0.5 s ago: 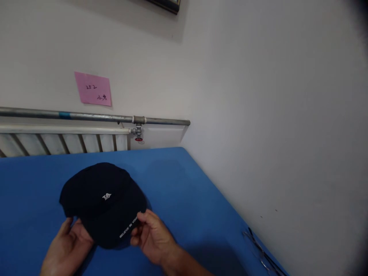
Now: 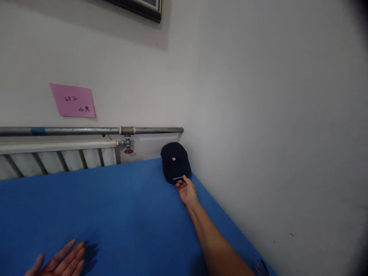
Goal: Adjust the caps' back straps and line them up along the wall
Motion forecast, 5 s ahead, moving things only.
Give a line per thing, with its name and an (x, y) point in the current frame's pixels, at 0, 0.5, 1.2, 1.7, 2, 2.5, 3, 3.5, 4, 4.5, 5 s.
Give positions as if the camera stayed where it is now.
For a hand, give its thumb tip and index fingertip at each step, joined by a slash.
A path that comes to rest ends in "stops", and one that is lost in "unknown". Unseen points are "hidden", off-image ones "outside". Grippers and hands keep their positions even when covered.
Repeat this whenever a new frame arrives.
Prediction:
white cap with brass buckle: hidden hidden hidden hidden hidden (41, 219) outside outside outside outside outside
right hand: (182, 171)/(180, 172) (191, 176)/(190, 175) outside outside outside (95, 255)/(101, 228) (122, 224)/(122, 232) outside/(92, 267) outside unknown

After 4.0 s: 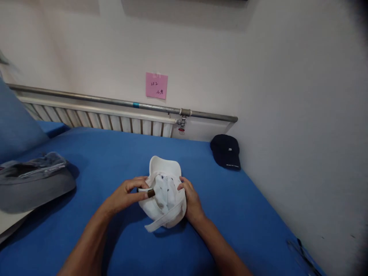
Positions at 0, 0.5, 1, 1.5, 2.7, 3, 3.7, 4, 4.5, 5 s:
white cap with brass buckle: (164, 193) (157, 197) (159, 196) (156, 200) (159, 205) stops
right hand: (178, 195)/(177, 192) (177, 214)/(170, 213) (150, 242)/(151, 246) (167, 205)/(166, 205) (165, 204)/(166, 206) (165, 204)/(167, 206) (164, 207)/(165, 208) (166, 203)/(168, 205) (164, 208)/(166, 208) (162, 206)/(164, 207)

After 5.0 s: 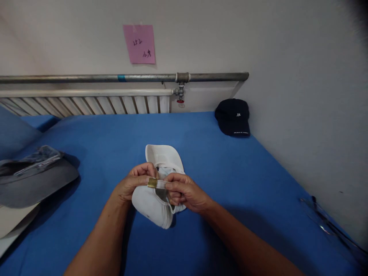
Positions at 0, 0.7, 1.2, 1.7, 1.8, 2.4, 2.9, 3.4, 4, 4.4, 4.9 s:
white cap with brass buckle: (159, 187) (160, 187) (159, 188) (159, 189) (159, 189) (161, 189) (163, 185) (163, 180) (163, 181) stops
left hand: (153, 179)/(152, 178) (156, 178)/(156, 176) (155, 184)/(155, 177) (159, 184)/(157, 180) (162, 184)/(159, 181) (165, 192)/(163, 179) (168, 182)/(166, 175) (154, 172)/(154, 166) (156, 175)/(157, 168) (159, 176)/(158, 169) (161, 180)/(162, 174)
right hand: (165, 185)/(168, 186) (164, 184)/(169, 185) (170, 180)/(174, 183) (164, 183)/(164, 187) (165, 183)/(165, 186) (168, 180)/(172, 183) (173, 174)/(175, 177) (170, 178)/(175, 181) (170, 182)/(174, 183) (166, 180)/(170, 183) (165, 182)/(169, 186)

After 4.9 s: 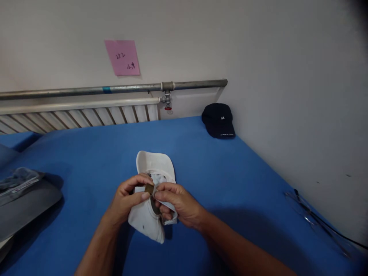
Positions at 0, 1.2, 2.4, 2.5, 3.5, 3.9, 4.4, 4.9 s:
left hand: (149, 193)/(150, 186) (151, 190)/(152, 189) (147, 196)/(148, 190) (148, 198)/(150, 191) (146, 185)/(150, 191) (150, 200)/(154, 199) (156, 200)/(156, 201) (146, 186)/(155, 194)
right hand: (153, 194)/(158, 198) (155, 200)/(158, 195) (159, 204)/(160, 192) (159, 204)/(160, 193) (167, 195)/(165, 189) (170, 198)/(168, 191) (166, 202)/(167, 195) (156, 210)/(161, 197)

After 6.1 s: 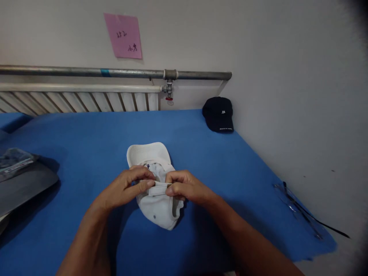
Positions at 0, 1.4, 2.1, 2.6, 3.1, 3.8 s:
left hand: (153, 182)/(154, 184) (154, 182)/(153, 170) (160, 184)/(158, 171) (161, 183)/(158, 171) (158, 182)/(156, 171) (153, 181)/(149, 172)
right hand: (166, 191)/(173, 191) (162, 190)/(166, 189) (168, 187)/(171, 191) (165, 185)/(168, 190) (163, 183)/(165, 186) (169, 185)/(167, 178)

